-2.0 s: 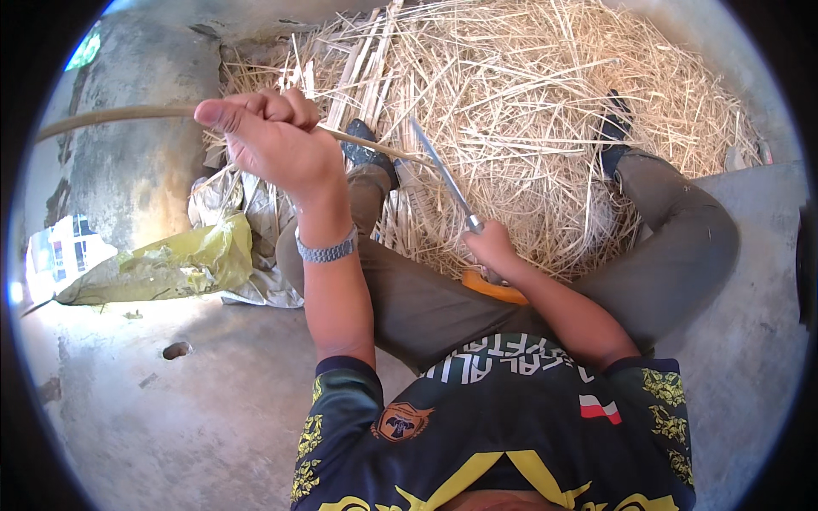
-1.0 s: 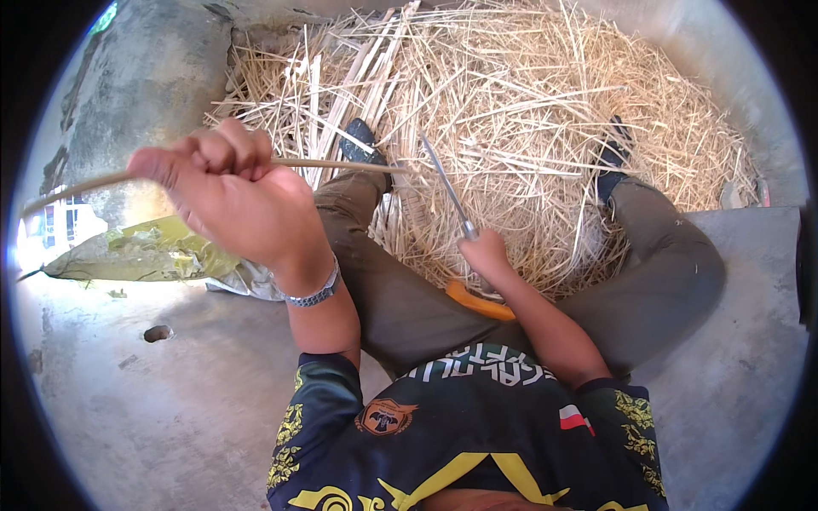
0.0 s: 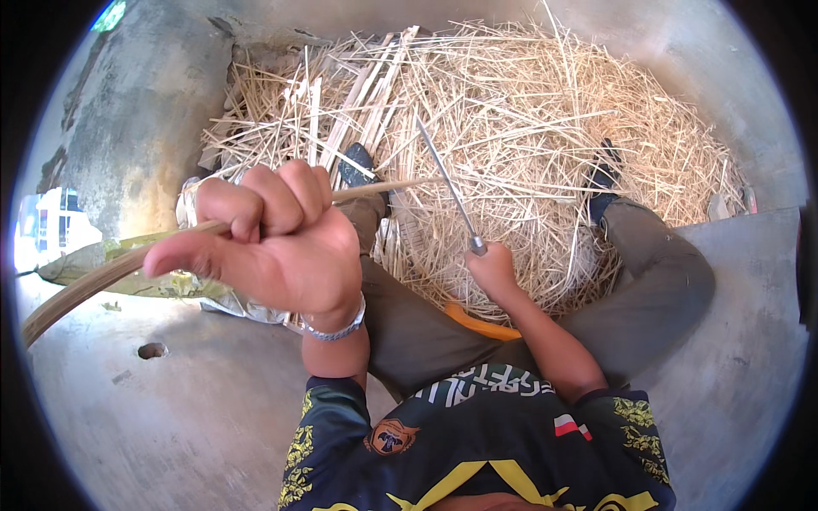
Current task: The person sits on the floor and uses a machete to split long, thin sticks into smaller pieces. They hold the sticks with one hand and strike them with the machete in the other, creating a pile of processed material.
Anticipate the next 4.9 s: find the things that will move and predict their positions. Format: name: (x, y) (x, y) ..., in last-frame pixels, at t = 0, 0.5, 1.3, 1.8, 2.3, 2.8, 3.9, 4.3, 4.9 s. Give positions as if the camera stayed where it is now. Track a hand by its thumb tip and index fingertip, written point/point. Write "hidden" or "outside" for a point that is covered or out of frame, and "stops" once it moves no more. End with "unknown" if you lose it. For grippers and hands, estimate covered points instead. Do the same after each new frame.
machete: (455, 195) (440, 195) (481, 216) (479, 217) (483, 180) (487, 215) (444, 203) (453, 175) (451, 228)
long thin bamboo stick: (256, 217) (255, 215) (241, 266) (247, 285) (267, 301) (222, 302) (251, 105) (276, 121) (351, 107)
left hand: (145, 270)/(243, 238) (166, 247)/(254, 238) (143, 359)/(224, 315) (122, 392)/(189, 359) (128, 465)/(163, 447) (119, 431)/(172, 385) (199, 112)/(266, 121) (207, 100)/(274, 115) (318, 61)/(362, 98)
right hand: (467, 253)/(474, 264) (462, 252)/(467, 262) (480, 241)/(487, 253) (482, 240)/(485, 247) (488, 237)/(490, 242) (480, 249)/(483, 253) (458, 251)/(468, 264) (455, 254)/(462, 267) (457, 272)/(463, 281)

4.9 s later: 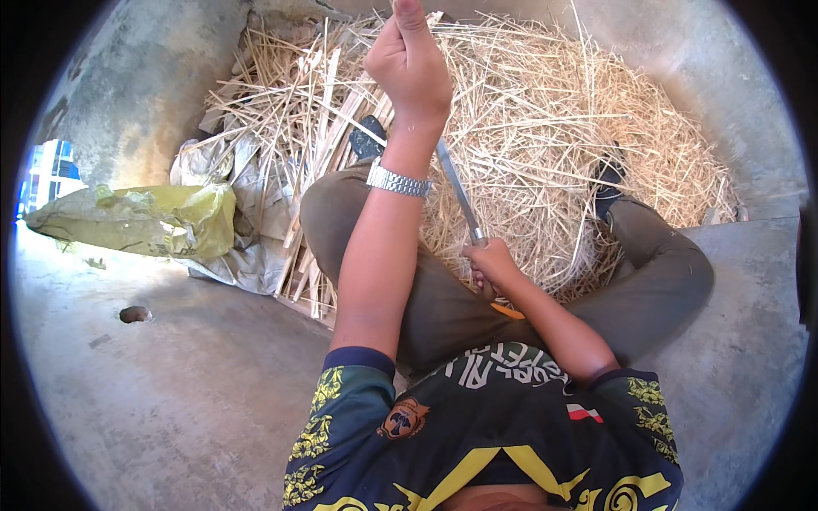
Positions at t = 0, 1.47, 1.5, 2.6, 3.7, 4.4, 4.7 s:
machete: (464, 204) (480, 154) (476, 160) (452, 179) (469, 146) (430, 134) (503, 115)
long thin bamboo stick: (412, 57) (321, 70) (324, 69) (305, 80) (206, 175) (363, 151) (348, 228)
left hand: (394, 5)/(419, 53) (281, 53)/(323, 86) (282, 52)/(324, 86) (260, 68)/(312, 94) (50, 289)/(124, 247) (169, 288)/(336, 186) (164, 469)/(292, 333)
right hand: (466, 249)/(472, 258) (473, 227)/(478, 239) (472, 229)/(477, 241) (474, 237)/(480, 243) (481, 214)/(483, 224) (485, 207)/(491, 217) (497, 194)/(500, 210)

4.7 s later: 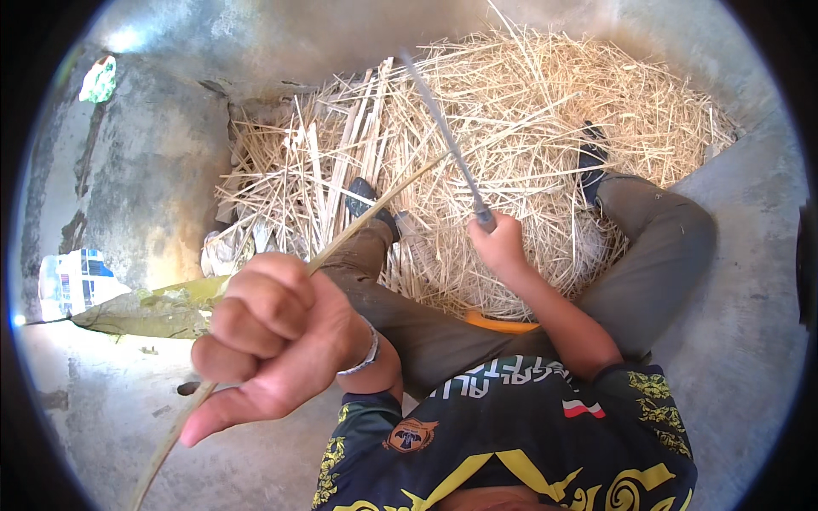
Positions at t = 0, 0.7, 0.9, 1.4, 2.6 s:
machete: (452, 147) (404, 205) (433, 173) (436, 160) (489, 197)
long thin bamboo stick: (275, 307) (264, 296) (273, 318) (274, 326) (262, 337)
left hand: (189, 437)/(252, 366) (165, 402)/(228, 357) (180, 448)/(231, 395) (181, 473)/(223, 431) (175, 497)/(204, 472)
right hand: (471, 222)/(478, 235) (449, 246)/(458, 251) (460, 237)/(464, 241) (468, 230)/(471, 237) (498, 233)/(506, 239)

